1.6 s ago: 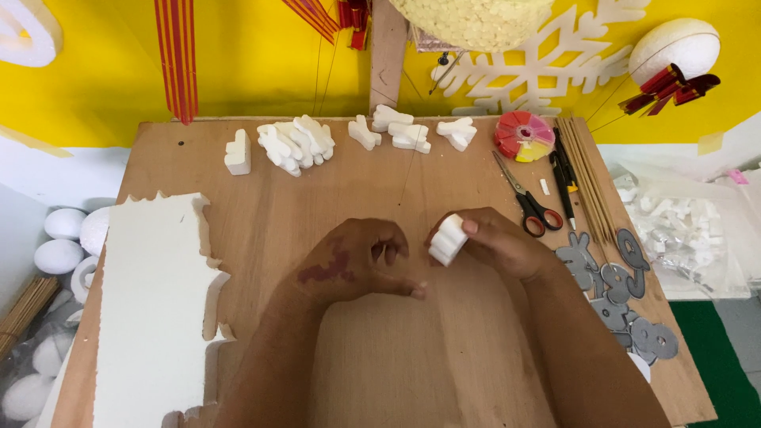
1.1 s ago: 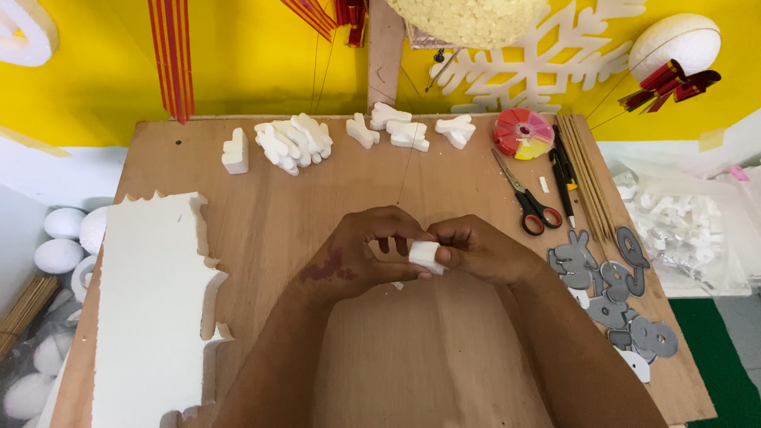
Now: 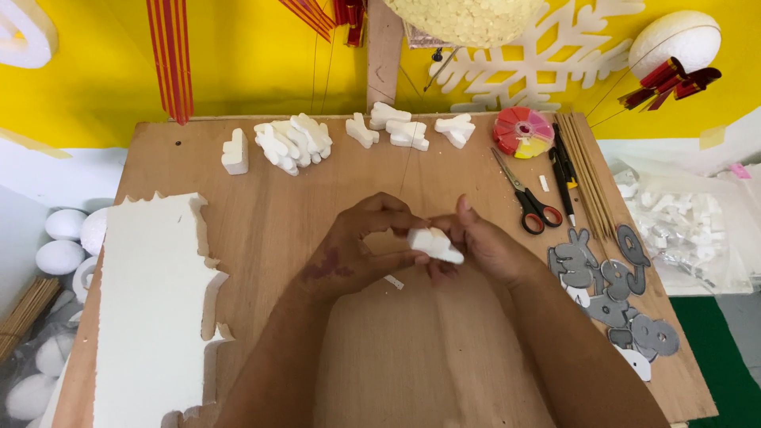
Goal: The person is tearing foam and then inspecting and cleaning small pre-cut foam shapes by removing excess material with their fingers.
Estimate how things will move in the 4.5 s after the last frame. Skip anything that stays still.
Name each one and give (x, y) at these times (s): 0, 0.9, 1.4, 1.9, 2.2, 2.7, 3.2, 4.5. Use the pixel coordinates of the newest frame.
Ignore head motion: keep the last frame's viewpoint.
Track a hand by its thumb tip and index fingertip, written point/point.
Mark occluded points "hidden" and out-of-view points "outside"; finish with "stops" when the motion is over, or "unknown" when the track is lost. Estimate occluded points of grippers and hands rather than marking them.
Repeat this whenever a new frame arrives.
white foam letter F: (434, 245) (432, 224) (429, 228) (424, 220) (424, 220) (424, 218) (426, 217) (419, 212)
left hand: (424, 258)/(425, 225) (415, 246)/(418, 225) (419, 238)/(414, 220) (413, 238)/(404, 218) (413, 236)/(404, 218) (411, 245)/(410, 221) (408, 242)/(411, 220) (394, 240)/(396, 216)
right hand: (466, 187)/(410, 250) (446, 229)/(430, 196) (436, 230)/(404, 211) (435, 220)/(407, 199) (435, 221)/(407, 201) (435, 226)/(427, 190) (433, 223)/(432, 186) (417, 239)/(415, 185)

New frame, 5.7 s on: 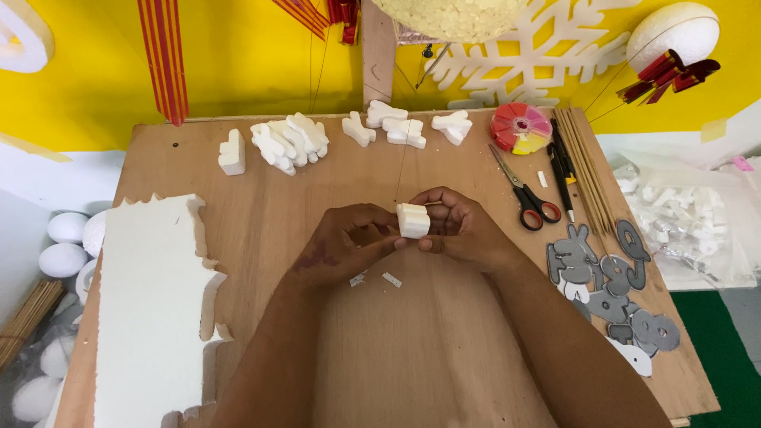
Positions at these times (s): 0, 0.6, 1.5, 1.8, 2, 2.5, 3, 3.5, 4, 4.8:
white foam letter F: (413, 221) (410, 221) (410, 220) (410, 216) (419, 209) (417, 215) (412, 209) (408, 201) (412, 204) (424, 243)
left hand: (400, 242)/(404, 225) (400, 239)/(402, 230) (400, 237)/(401, 228) (402, 240)/(405, 225) (393, 240)/(393, 207) (396, 235)/(404, 214) (383, 232)/(391, 209) (369, 206)/(374, 197) (368, 207)/(372, 198) (399, 252)/(400, 237)
right hand: (415, 248)/(412, 203) (416, 241)/(408, 203) (414, 242)/(408, 203) (409, 248)/(415, 194) (411, 241)/(426, 191) (400, 242)/(422, 195) (405, 236)/(416, 181) (405, 228)/(413, 175) (410, 233)/(414, 179) (444, 273)/(415, 231)

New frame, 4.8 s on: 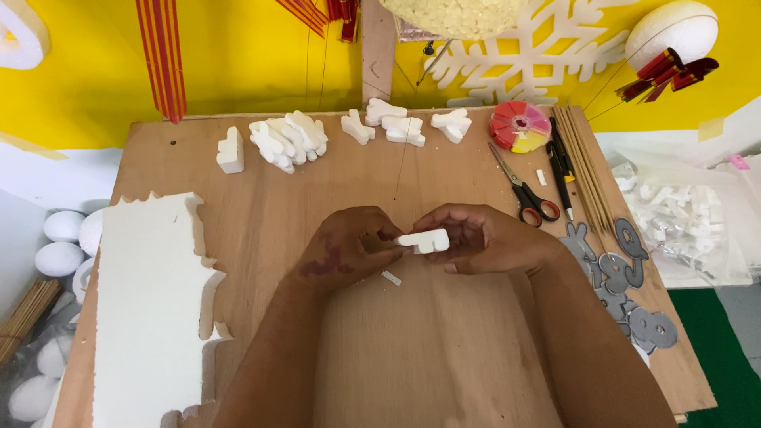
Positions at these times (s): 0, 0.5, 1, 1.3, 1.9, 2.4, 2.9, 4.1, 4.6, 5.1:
white foam letter F: (424, 241) (420, 244) (416, 232) (415, 231) (414, 232) (414, 231) (419, 218) (426, 220) (430, 224) (426, 228)
left hand: (399, 250)/(400, 235) (395, 250)/(399, 233) (408, 256)/(412, 228) (402, 251)/(408, 228) (397, 248)/(405, 219) (401, 253)/(406, 216) (394, 235)/(401, 210) (405, 247)/(407, 232) (406, 249)/(406, 230) (410, 250)/(412, 222)
right hand: (445, 271)/(415, 229) (433, 264)/(417, 233) (436, 229)/(422, 213) (439, 234)/(425, 226) (436, 230)/(423, 229) (434, 225)/(417, 224) (441, 212)/(425, 220) (439, 219)/(427, 194) (440, 217)/(425, 199) (435, 213)/(445, 220)

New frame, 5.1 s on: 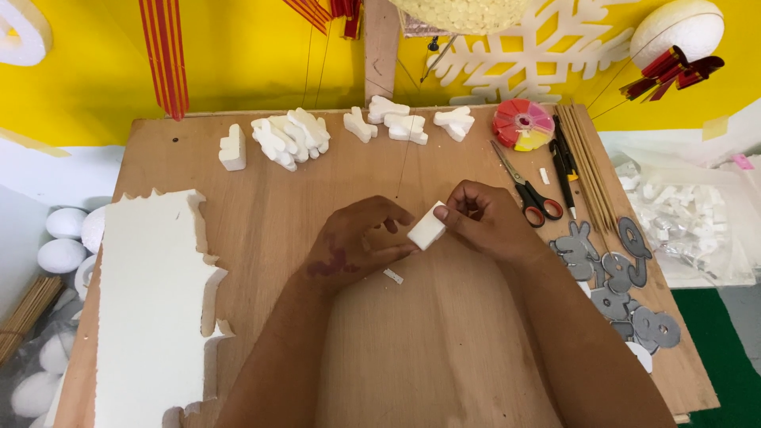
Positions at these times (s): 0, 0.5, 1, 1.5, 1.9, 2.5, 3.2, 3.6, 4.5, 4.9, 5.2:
white foam letter F: (428, 226) (429, 217) (419, 205) (412, 192) (405, 178) stops
left hand: (412, 247)/(414, 220) (404, 239)/(409, 227) (379, 231)/(379, 223) (346, 179)/(360, 172) (364, 171)/(385, 160) (368, 176)/(393, 169) (364, 180)/(391, 168) stops
right hand: (437, 211)/(447, 218) (429, 238)/(441, 194) (426, 219)/(416, 190) (421, 202)/(407, 181) (416, 188)/(400, 170) (414, 179)/(401, 163) stops

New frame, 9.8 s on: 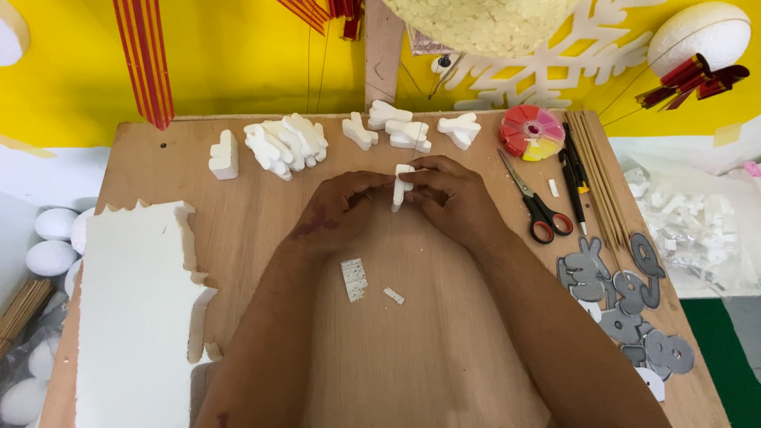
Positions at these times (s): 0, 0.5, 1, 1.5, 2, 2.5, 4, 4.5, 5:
white foam letter F: (402, 188) (402, 187) (401, 187) (400, 184) (402, 183) (414, 179) (416, 264) stops
small white foam offcut: hidden hidden hidden hidden hidden (368, 182) (345, 206) stops
left hand: (364, 196)/(391, 179) (368, 193)/(394, 178) (367, 195)/(393, 179) (364, 199)/(388, 176) (376, 191)/(382, 175) (365, 189)/(376, 174) (391, 271)/(396, 251) (395, 279)/(391, 265) (403, 292)/(393, 271)
right hand: (408, 194)/(399, 178) (407, 193)/(399, 178) (408, 195)/(400, 179) (408, 196)/(405, 175) (414, 192)/(412, 173) (422, 186)/(421, 162) (424, 282)/(419, 251) (425, 269)/(429, 233) (423, 272)/(425, 242)

